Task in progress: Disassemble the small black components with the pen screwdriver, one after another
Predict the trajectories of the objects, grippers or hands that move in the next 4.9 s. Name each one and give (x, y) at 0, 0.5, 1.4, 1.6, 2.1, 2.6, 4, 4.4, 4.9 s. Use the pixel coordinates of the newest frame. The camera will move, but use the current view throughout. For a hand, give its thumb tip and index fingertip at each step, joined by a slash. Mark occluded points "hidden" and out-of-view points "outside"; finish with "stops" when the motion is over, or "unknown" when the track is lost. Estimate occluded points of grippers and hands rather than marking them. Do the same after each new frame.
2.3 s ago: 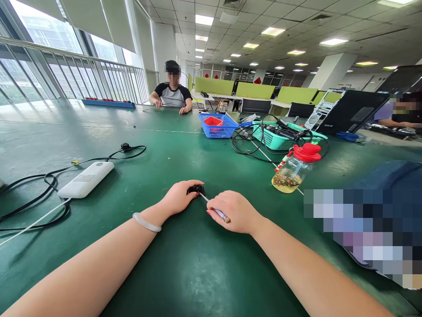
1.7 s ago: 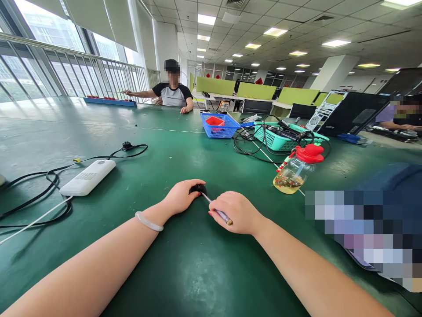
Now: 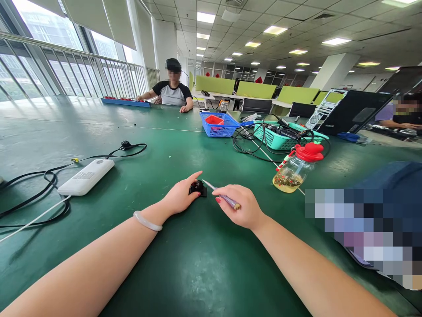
pen screwdriver: (223, 195) (220, 199) (225, 186) (225, 187) (225, 188) (223, 186) (214, 195) (218, 189) (218, 189)
small round black insert: hidden (200, 183) (207, 177) stops
left hand: (198, 193)/(201, 172) (198, 193)/(203, 174) (198, 195)/(206, 176) (198, 195)/(206, 178) (199, 195)/(206, 177) (199, 194)/(204, 178) (202, 198)/(206, 183) (201, 197)/(206, 180) (202, 191)/(206, 177)
right hand: (218, 199)/(212, 198) (216, 200)/(211, 199) (224, 178)/(227, 186) (221, 183)/(225, 190) (223, 183)/(225, 190) (222, 183)/(221, 186) (210, 197)/(207, 197) (219, 188)/(215, 190) (217, 190)/(213, 190)

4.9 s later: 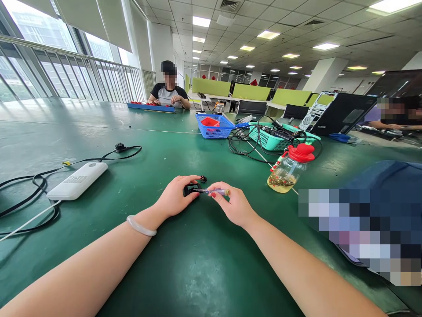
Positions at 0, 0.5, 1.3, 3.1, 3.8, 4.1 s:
pen screwdriver: (212, 191) (223, 180) (218, 186) (225, 188) stops
black component body: (192, 191) (193, 194) (192, 195) (43, 244) stops
black rectangular frame piece: hidden (181, 188) hidden outside outside hidden
left hand: (197, 193)/(201, 178) (182, 188)/(185, 177) (200, 199)/(198, 195) unknown
right hand: (212, 192)/(208, 192) (222, 180)/(219, 179) (223, 182)/(218, 185) (243, 169)/(234, 181) stops

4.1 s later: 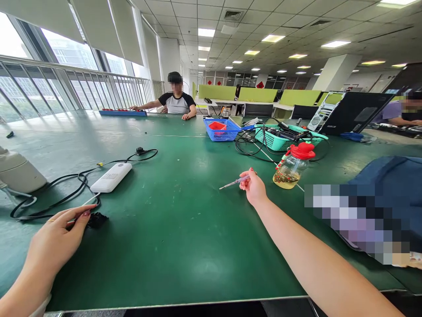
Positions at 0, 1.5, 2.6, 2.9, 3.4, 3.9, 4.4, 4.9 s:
pen screwdriver: (234, 182) (234, 183) (234, 182) (234, 183) (236, 174) (214, 195) (218, 197) (218, 199)
black component body: (98, 220) (98, 220) (103, 221) (105, 222) (178, 199) (208, 184) stops
left hand: (88, 212)/(94, 208) (77, 226)/(95, 209) (93, 222)/(111, 211) (96, 223)/(113, 214) (174, 203)/(180, 193) (206, 188)/(210, 175) stops
right hand: (250, 166)/(242, 176) (249, 166)/(241, 177) (250, 165)/(242, 176) (250, 165)/(242, 176) (239, 171)/(237, 174) (215, 201)/(210, 200) (215, 199)/(213, 201) (215, 200)/(213, 200)

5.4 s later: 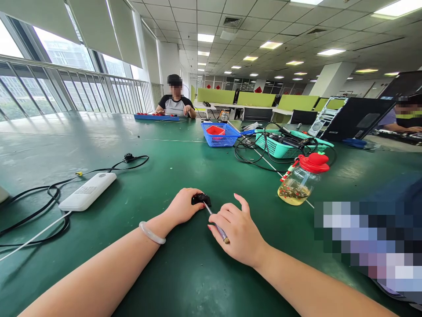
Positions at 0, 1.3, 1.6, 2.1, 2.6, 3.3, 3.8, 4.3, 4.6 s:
pen screwdriver: (216, 224) (217, 224) (218, 224) (223, 213) (239, 194) (240, 199) (235, 213) (235, 206) (242, 201)
black component body: (201, 200) (202, 200) (202, 202) (204, 203) (204, 205) (209, 209) stops
left hand: (202, 204)/(205, 198) (203, 204)/(206, 197) (204, 207)/(207, 198) (206, 210)/(206, 198) (205, 211)/(210, 195) (206, 215)/(214, 198) (210, 217)/(215, 201) (210, 216)/(216, 201) (207, 201)/(209, 190)
right hand: (213, 223)/(212, 225) (215, 225)/(212, 226) (216, 224)/(212, 226) (219, 213)/(215, 215) (242, 188)/(237, 194) (239, 191)/(237, 200) (232, 208)/(230, 217) (233, 202)/(229, 210) (241, 196)/(234, 202)

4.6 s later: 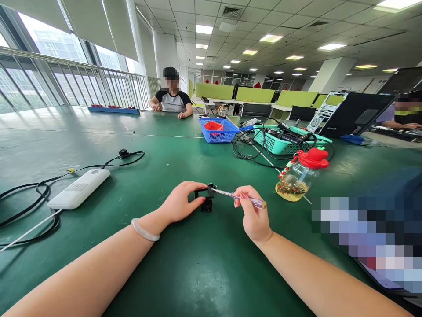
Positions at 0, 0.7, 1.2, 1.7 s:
pen screwdriver: (239, 197) (231, 192) stops
black component body: (206, 205) (204, 204) (196, 198) (199, 202)
small round black insert: (212, 187) (212, 187) (204, 194) hidden
left hand: (203, 198)/(206, 187) (210, 209)/(213, 200) (200, 204)/(203, 190) (204, 204)/(207, 202)
right hand: (238, 193)/(231, 199) (228, 188)/(223, 190) (231, 187)/(224, 192) (227, 191)/(222, 191)

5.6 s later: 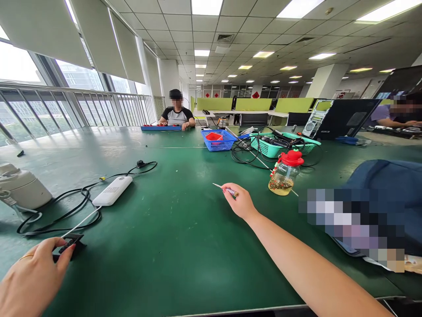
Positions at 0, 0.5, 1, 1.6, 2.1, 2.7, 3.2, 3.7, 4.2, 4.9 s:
pen screwdriver: (226, 189) (227, 188) (226, 188) (232, 190) (223, 205) (219, 208) (219, 207) (220, 207) (216, 214) (218, 211)
black component body: hidden hidden (127, 234) (208, 196) stops
right hand: (225, 190)/(221, 190) (225, 189)/(222, 189) (226, 189)/(222, 189) (229, 186)/(228, 193) (219, 204)/(215, 205) (215, 206)/(212, 207) (215, 207)/(212, 209) (215, 206)/(213, 210) (210, 213)/(214, 217) (212, 209)/(213, 214)

